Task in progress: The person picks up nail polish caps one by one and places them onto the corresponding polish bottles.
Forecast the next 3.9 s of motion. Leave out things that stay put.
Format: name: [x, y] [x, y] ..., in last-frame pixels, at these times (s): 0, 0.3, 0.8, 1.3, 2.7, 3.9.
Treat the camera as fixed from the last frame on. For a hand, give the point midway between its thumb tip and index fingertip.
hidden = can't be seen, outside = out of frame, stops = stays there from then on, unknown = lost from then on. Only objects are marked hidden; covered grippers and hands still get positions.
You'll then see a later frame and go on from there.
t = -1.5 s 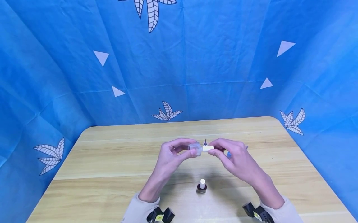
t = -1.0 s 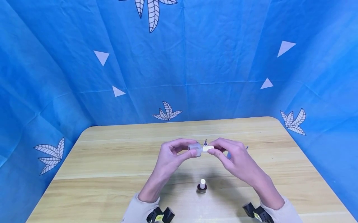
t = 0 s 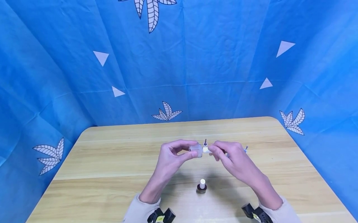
right hand: [208, 152] [206, 152] [209, 153] [207, 151] [206, 152] [201, 149]

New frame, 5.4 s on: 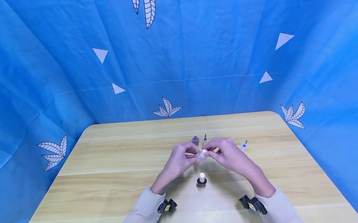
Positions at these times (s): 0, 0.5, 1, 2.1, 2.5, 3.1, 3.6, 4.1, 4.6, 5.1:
grey nail polish bottle: [200, 156] [201, 166] [200, 171] stops
short white polish cap: [204, 152] [202, 162] [201, 166] stops
left hand: [198, 158] [197, 168] [197, 172] [205, 152] [220, 147] [230, 142] [232, 148] [229, 150] stops
right hand: [201, 152] [199, 163] [199, 167] [234, 137] [242, 136] [241, 143] [241, 145] [239, 147] stops

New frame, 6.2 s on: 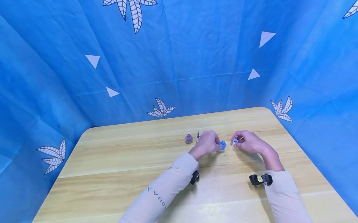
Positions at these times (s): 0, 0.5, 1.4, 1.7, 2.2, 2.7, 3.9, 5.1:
blue nail polish bottle: [222, 146] [223, 140] [198, 134] [192, 132] [187, 133] [183, 133] [185, 133] [189, 135]
white cap with blue brush: [235, 142] [235, 142] [226, 134] [226, 131] [221, 131] [216, 128] [209, 130] [204, 133]
left hand: [219, 148] [220, 141] [195, 134] [192, 131] [184, 132] [181, 133] [182, 134] [186, 136]
right hand: [231, 145] [232, 145] [222, 137] [223, 135] [220, 134] [216, 130] [213, 131] [207, 135]

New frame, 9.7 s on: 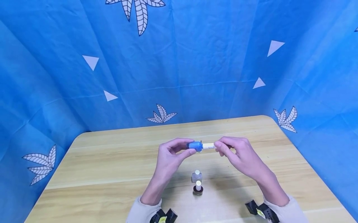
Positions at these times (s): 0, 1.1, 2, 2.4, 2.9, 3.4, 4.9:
blue nail polish bottle: [195, 146] [196, 147] [194, 147] [195, 149] [194, 149] [199, 158] [196, 166]
white cap with blue brush: [210, 146] [210, 147] [210, 147] [210, 149] [206, 144] [200, 150] [196, 161]
left hand: [192, 146] [193, 147] [192, 147] [193, 149] [192, 150] [196, 158] [193, 168]
right hand: [215, 149] [211, 149] [207, 150] [207, 153] [205, 145] [199, 149] [194, 162]

